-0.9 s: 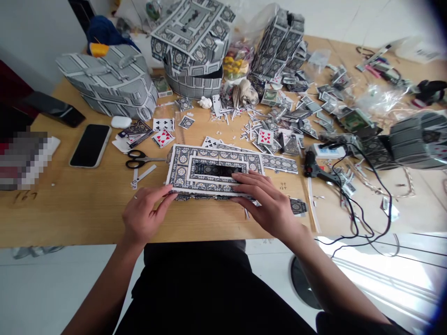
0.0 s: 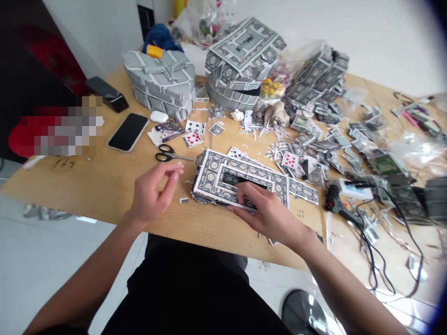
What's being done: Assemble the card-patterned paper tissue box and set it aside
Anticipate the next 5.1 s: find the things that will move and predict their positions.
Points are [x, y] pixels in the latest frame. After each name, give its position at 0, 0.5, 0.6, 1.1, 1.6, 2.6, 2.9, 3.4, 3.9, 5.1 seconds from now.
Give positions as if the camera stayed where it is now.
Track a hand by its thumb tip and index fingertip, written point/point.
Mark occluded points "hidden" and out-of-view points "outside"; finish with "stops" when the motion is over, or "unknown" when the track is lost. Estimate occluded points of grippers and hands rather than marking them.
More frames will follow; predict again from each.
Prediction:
rectangular card-patterned tissue box: [239, 183] [232, 181] [232, 179] [231, 181] [229, 180] [232, 184] stops
left hand: [179, 176]/[185, 168] [194, 171]/[201, 161] [195, 172]/[201, 162] [192, 167]/[200, 163] [190, 175]/[200, 172] [200, 205]/[204, 183] stops
right hand: [231, 206]/[242, 205] [234, 206]/[243, 206] [234, 206]/[242, 206] [234, 207]/[236, 198] [219, 200]/[224, 194] [224, 209]/[217, 181] [224, 211]/[217, 181] stops

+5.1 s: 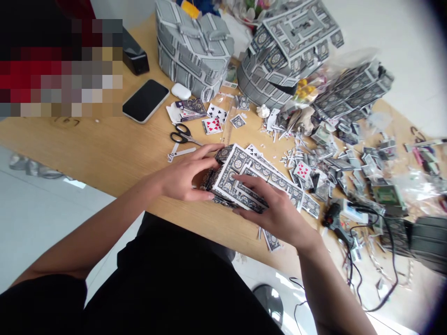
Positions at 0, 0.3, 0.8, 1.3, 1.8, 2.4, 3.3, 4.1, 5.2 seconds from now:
rectangular card-patterned tissue box: [253, 185] [256, 186] [261, 187] [261, 189] [259, 188] [260, 188] [264, 191] [259, 189] [249, 187]
left hand: [210, 196]/[219, 177] [207, 187]/[210, 176] [216, 191]/[212, 193] [210, 191]/[209, 190] [220, 200]/[220, 153] [228, 199]/[227, 155] [235, 193]/[252, 161] [246, 191]/[260, 163] [256, 157]/[241, 162]
right hand: [236, 209]/[233, 177] [234, 209]/[235, 178] [238, 207]/[238, 179] [236, 209]/[237, 183] [229, 204]/[242, 161] [229, 204]/[240, 162] [272, 194]/[279, 168] [249, 202]/[271, 166] [271, 169]/[265, 178]

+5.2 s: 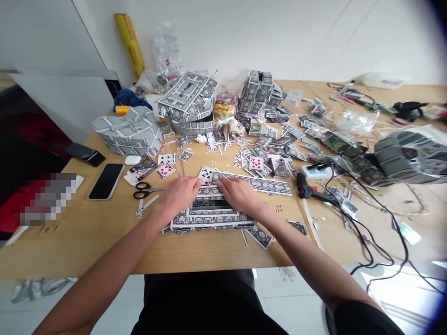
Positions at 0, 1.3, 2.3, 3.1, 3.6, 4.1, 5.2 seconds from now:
rectangular card-patterned tissue box: [212, 205] [209, 208] [183, 200] [107, 129] [124, 121] stops
left hand: [201, 180]/[197, 188] [177, 207]/[167, 190] [146, 190]/[154, 186] [83, 142]/[89, 140] [96, 135]/[113, 144] unknown
right hand: [218, 182]/[222, 189] [243, 200]/[248, 184] [238, 187]/[226, 180] [220, 188]/[216, 183] [224, 186]/[220, 179] [213, 205]/[211, 193] [214, 201]/[212, 185]

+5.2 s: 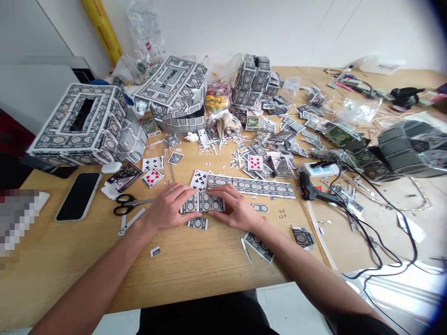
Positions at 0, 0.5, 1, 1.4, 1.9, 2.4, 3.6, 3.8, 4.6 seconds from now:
short panel of joined patterned cards: [201, 202] [202, 201] [206, 204] [209, 207] [207, 205] [212, 197] [215, 193] [212, 200] [215, 202]
small cut playing card piece: [198, 223] [198, 223] [198, 223] [198, 223] [198, 223] [198, 223] [191, 194] [199, 197] [205, 203]
left hand: [201, 212]/[200, 191] [198, 213]/[197, 192] [200, 213]/[203, 193] [204, 216]/[206, 193] [203, 216]/[202, 195] [199, 217]/[193, 189] [186, 193]/[185, 195] [192, 198]/[193, 198] [204, 210]/[206, 200]
right hand: [209, 213]/[206, 195] [211, 214]/[206, 195] [211, 208]/[209, 191] [209, 221]/[206, 193] [209, 217]/[206, 194] [211, 210]/[212, 188] [214, 203]/[214, 183] [207, 211]/[210, 197] [207, 212]/[206, 196]

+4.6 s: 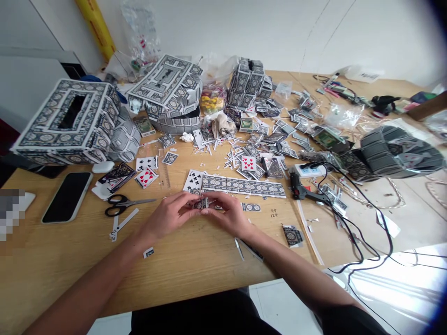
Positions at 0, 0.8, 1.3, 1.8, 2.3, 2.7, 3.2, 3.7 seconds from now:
small cut playing card piece: [199, 203] [201, 201] [182, 193] [182, 193] [182, 193] [182, 193] [182, 193] hidden
left hand: [199, 210]/[200, 201] [190, 199]/[196, 197] [163, 188]/[160, 181] [111, 188]/[93, 187] [48, 222]/[47, 208] [69, 214]/[63, 197] [75, 195]/[76, 191] [196, 212]/[201, 194]
right hand: [201, 212]/[201, 196] [208, 203]/[206, 196] [216, 194]/[212, 190] [215, 195]/[211, 192] [216, 195]/[211, 192] [215, 195]/[210, 193] [216, 194]/[212, 189] [203, 212]/[200, 198]

